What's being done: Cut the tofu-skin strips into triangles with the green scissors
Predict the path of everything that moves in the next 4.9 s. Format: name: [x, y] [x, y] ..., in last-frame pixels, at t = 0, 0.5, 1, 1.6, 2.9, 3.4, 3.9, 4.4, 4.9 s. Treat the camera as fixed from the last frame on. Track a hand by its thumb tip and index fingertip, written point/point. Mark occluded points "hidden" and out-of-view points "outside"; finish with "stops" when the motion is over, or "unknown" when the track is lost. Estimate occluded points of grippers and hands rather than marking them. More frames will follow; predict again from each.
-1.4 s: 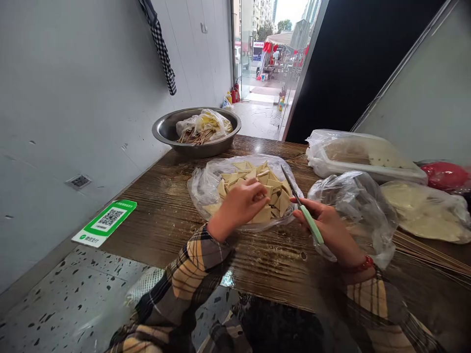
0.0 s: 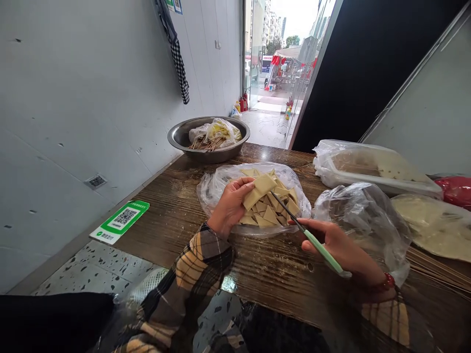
long tofu-skin strip: [258, 191] [260, 191] [264, 192] [267, 190] [272, 202] [262, 188] [263, 186] [268, 188] [270, 189]
left hand: [258, 185]/[254, 182] [259, 184]/[254, 180] [261, 185]/[261, 182] [271, 192]/[272, 195] [278, 202]/[276, 207] [269, 191]/[267, 192] [269, 188]/[265, 193] [274, 194]/[269, 199] [277, 196]/[273, 200]
right hand: [297, 244]/[289, 224] [291, 245]/[283, 230] [290, 239]/[284, 226] [292, 237]/[286, 222] [291, 236]/[285, 222] [292, 231]/[287, 219] [290, 240]/[282, 223] stops

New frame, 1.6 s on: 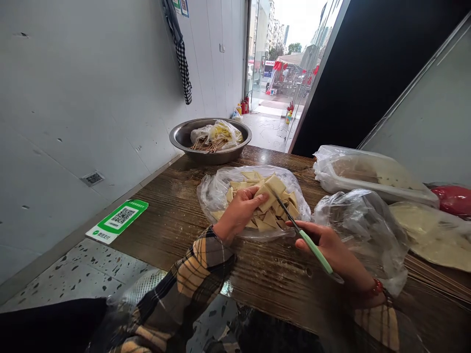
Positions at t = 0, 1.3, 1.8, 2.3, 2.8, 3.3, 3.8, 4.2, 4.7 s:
long tofu-skin strip: [269, 193] [274, 205] [264, 191] [265, 189] [270, 191] [272, 192] [271, 192] [272, 193] [276, 199]
left hand: [273, 195]/[274, 198] [280, 206]/[277, 211] [271, 194]/[268, 195] [271, 191]/[266, 196] [275, 197]/[270, 202] [279, 200]/[274, 204] [277, 198]/[272, 204] [272, 193]/[269, 202] [277, 200]/[272, 209]

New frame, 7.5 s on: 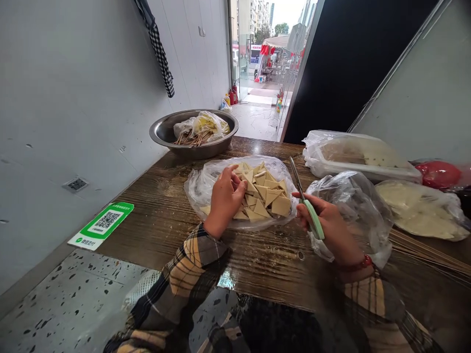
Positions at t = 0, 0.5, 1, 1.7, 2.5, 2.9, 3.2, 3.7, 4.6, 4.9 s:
green-handled scissors: [305, 202] [306, 202] [306, 201] [295, 215] [291, 220] stops
square tofu-skin piece: [281, 206] [285, 205] [280, 196] [248, 176] [258, 180] [257, 180] [257, 182] [263, 186] [264, 190] [267, 194]
left hand: [244, 182]/[241, 168] [278, 210]/[282, 203] [274, 198]/[276, 201] [251, 177]/[248, 179] [262, 182]/[258, 185] [260, 183]/[257, 185] [257, 181]/[256, 186] [264, 188]/[262, 199] [261, 186]/[259, 196] [265, 191]/[260, 201]
right hand: [294, 207]/[291, 195] [295, 206]/[291, 194] [294, 208]/[290, 195] [283, 224]/[277, 207] [280, 231]/[272, 215] [280, 230]/[273, 216] [281, 228]/[275, 215] [280, 229]/[275, 214] stops

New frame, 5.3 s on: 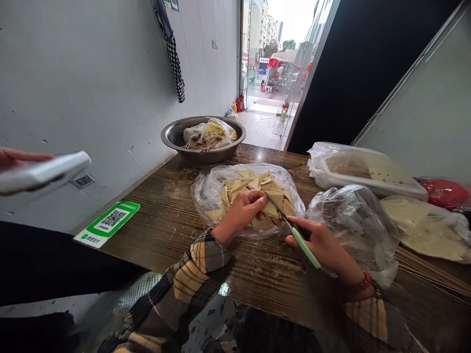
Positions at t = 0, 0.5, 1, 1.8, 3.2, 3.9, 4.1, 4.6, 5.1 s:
green-handled scissors: [293, 229] [302, 220] [303, 218] [316, 211] [324, 206] stops
square tofu-skin piece: [273, 203] [261, 190] [263, 183] hidden hidden hidden hidden hidden hidden
thin bamboo skewer: hidden hidden hidden hidden hidden hidden [422, 264] [419, 255] [319, 211]
left hand: [271, 199]/[268, 207] [261, 188]/[260, 193] [257, 193]/[262, 186] [261, 195]/[260, 180] [262, 196]/[260, 181] [256, 191]/[257, 180] [256, 191]/[257, 180] [246, 186]/[253, 178] [263, 195]/[269, 186]
right hand: [286, 238]/[281, 220] [291, 223]/[289, 211] [293, 220]/[292, 208] [316, 220]/[315, 201] [399, 251]/[396, 243] [389, 250]/[390, 248] [390, 251]/[389, 253] [404, 244]/[402, 239] [314, 206]/[302, 202]

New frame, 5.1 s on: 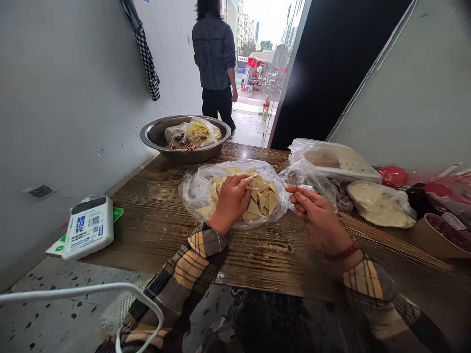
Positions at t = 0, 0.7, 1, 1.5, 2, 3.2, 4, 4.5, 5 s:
thin bamboo skewer: [298, 197] [299, 198] [298, 198] [289, 200] [283, 202] [275, 204] stops
tofu-skin triangle: hidden hidden [273, 195] [272, 196] [272, 199] [264, 183] [268, 184] [272, 188] [273, 191]
left hand: [250, 189]/[255, 181] [276, 203]/[281, 193] [274, 200]/[274, 201] [270, 189]/[269, 188] [272, 191]/[269, 194] [263, 184]/[264, 185] [267, 186]/[267, 185] [274, 189]/[274, 188] [273, 188]/[276, 191]
right hand: [293, 193]/[284, 191] [295, 191]/[286, 191] [293, 192]/[285, 192] [286, 198]/[277, 198] [281, 204]/[272, 201] [277, 209]/[269, 201] [275, 208]/[267, 201] [277, 205]/[272, 210] [277, 205]/[273, 212]

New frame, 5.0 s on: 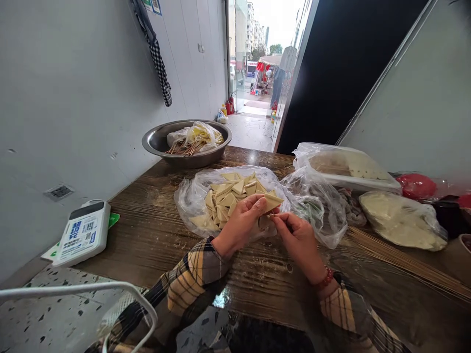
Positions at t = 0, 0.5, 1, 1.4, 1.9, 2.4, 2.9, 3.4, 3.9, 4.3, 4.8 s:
thin bamboo skewer: [275, 219] [273, 220] [275, 218] [273, 223] [271, 222] [269, 220] [272, 214] [269, 213] [293, 201] stops
tofu-skin triangle: [270, 203] [266, 199] [269, 198] [263, 205] [261, 205] [259, 205] [266, 202] [267, 201] [293, 190] stops
right hand: [275, 218]/[272, 225] [272, 221]/[266, 221] [273, 219]/[268, 223] [273, 227]/[272, 225] unknown

